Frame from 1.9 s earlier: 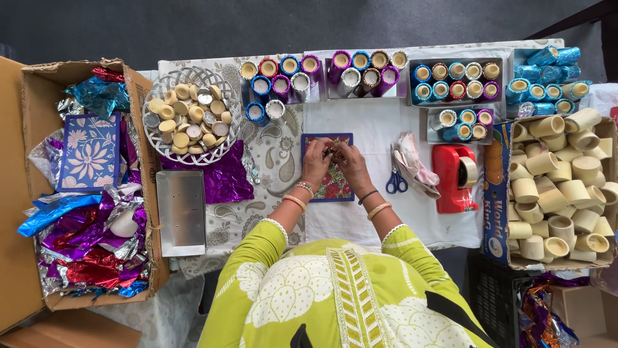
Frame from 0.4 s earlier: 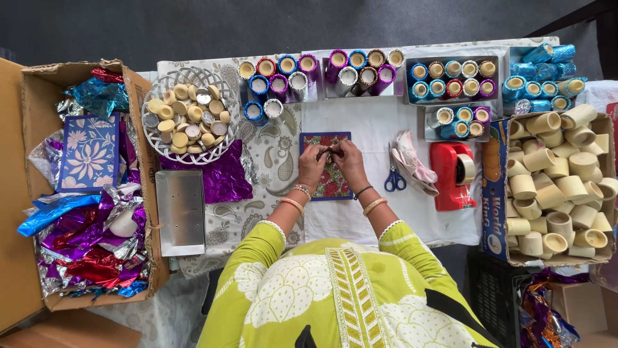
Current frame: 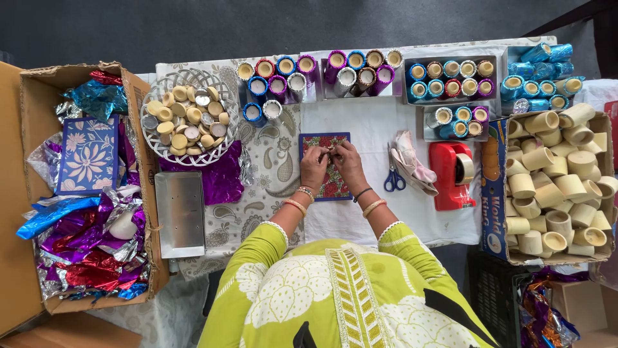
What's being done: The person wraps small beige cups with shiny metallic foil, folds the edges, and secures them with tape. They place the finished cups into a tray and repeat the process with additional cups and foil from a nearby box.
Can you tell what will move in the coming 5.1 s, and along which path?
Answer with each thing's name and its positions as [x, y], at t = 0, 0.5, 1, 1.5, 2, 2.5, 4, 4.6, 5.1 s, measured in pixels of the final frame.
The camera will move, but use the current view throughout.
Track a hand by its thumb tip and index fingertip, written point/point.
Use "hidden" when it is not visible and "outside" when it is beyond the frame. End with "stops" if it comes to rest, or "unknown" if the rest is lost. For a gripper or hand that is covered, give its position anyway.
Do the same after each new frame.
left hand: [326, 155]/[326, 151] [330, 163]/[332, 154] [329, 178]/[333, 161] [327, 175]/[330, 150] [326, 180]/[331, 153] [318, 168]/[328, 153] [316, 173]/[330, 155] [318, 176]/[328, 158] [319, 178]/[328, 157]
right hand: [333, 157]/[332, 152] [336, 154]/[339, 146] [332, 153]/[342, 148] [333, 152]/[340, 148] [334, 153]/[337, 148] [430, 159]/[433, 161] [468, 208]/[472, 208] [417, 212]/[417, 210] [336, 156]/[337, 156]

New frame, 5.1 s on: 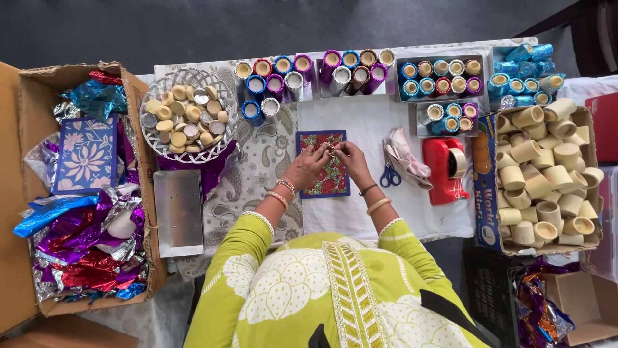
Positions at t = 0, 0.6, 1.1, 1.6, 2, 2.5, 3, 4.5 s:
left hand: [318, 172]/[328, 151] [320, 172]/[327, 155] [323, 165]/[327, 148] [323, 147]/[317, 133] [316, 148]/[324, 141] [318, 168]/[318, 137] [325, 164]/[326, 143] [320, 163]/[323, 160]
right hand: [335, 151]/[336, 150] [331, 151]/[335, 148] [331, 151]/[343, 144] [353, 144]/[346, 143] [326, 166]/[340, 134] [331, 164]/[318, 140] [330, 164]/[328, 149] [330, 158]/[332, 150]

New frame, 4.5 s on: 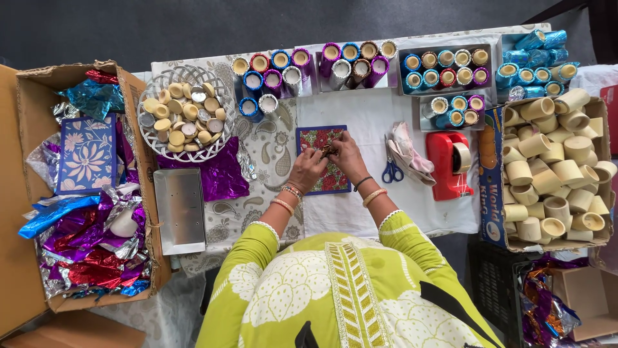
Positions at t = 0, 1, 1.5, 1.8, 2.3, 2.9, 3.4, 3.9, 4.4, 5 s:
left hand: [321, 162]/[324, 159] [318, 163]/[327, 158] [321, 161]/[328, 156] [324, 161]/[329, 155] [312, 160]/[315, 152] [317, 159]/[323, 156] [324, 155]/[324, 153] [320, 159]/[326, 155] [320, 166]/[325, 157] [328, 150]/[332, 145]

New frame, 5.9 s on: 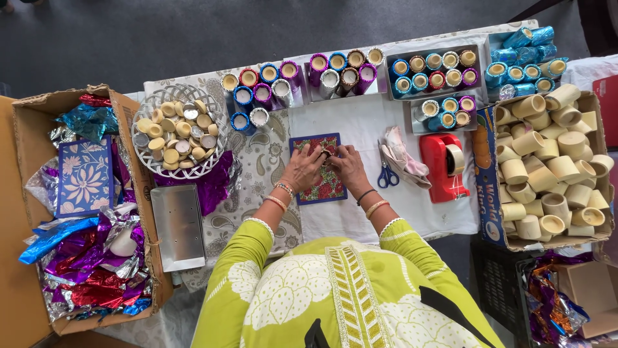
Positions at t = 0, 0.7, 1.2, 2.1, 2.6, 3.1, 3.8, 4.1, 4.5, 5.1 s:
left hand: [318, 172]/[323, 152] [320, 152]/[320, 147] [323, 153]/[325, 151] [315, 165]/[319, 157] [318, 169]/[322, 161] [317, 167]/[319, 166] [320, 167]/[323, 161] [319, 168]/[322, 160] [314, 168]/[323, 159] [321, 170]/[323, 159]

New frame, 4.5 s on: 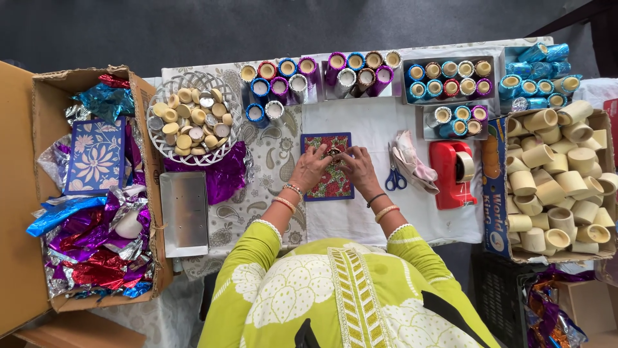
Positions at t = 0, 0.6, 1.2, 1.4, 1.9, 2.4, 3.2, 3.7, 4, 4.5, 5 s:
right hand: [339, 166]/[336, 157] [339, 166]/[336, 160] [338, 166]/[338, 159] [339, 167]/[337, 158] [390, 175]/[392, 165] [478, 206]/[480, 206] [470, 199]/[474, 198] [476, 201]/[488, 202] [474, 203]/[487, 205] [472, 205]/[484, 208] [472, 207]/[480, 207]

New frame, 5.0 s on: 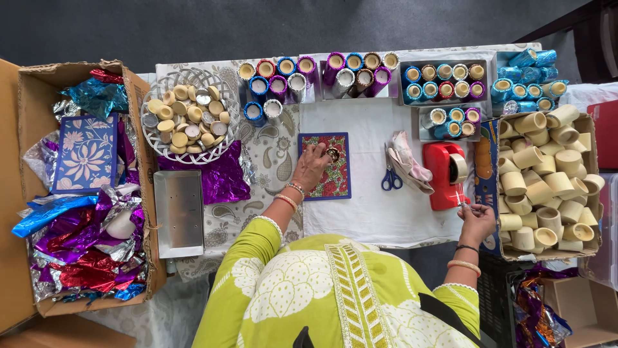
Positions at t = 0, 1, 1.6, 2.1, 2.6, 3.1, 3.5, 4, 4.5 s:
right hand: [465, 204]/[473, 204] [405, 206]/[414, 202] [333, 158]/[336, 146] [334, 157]/[335, 146] [333, 157]/[332, 144] [335, 153]/[330, 145] [333, 154]/[331, 142] [339, 159]/[338, 154] [337, 162]/[336, 156]

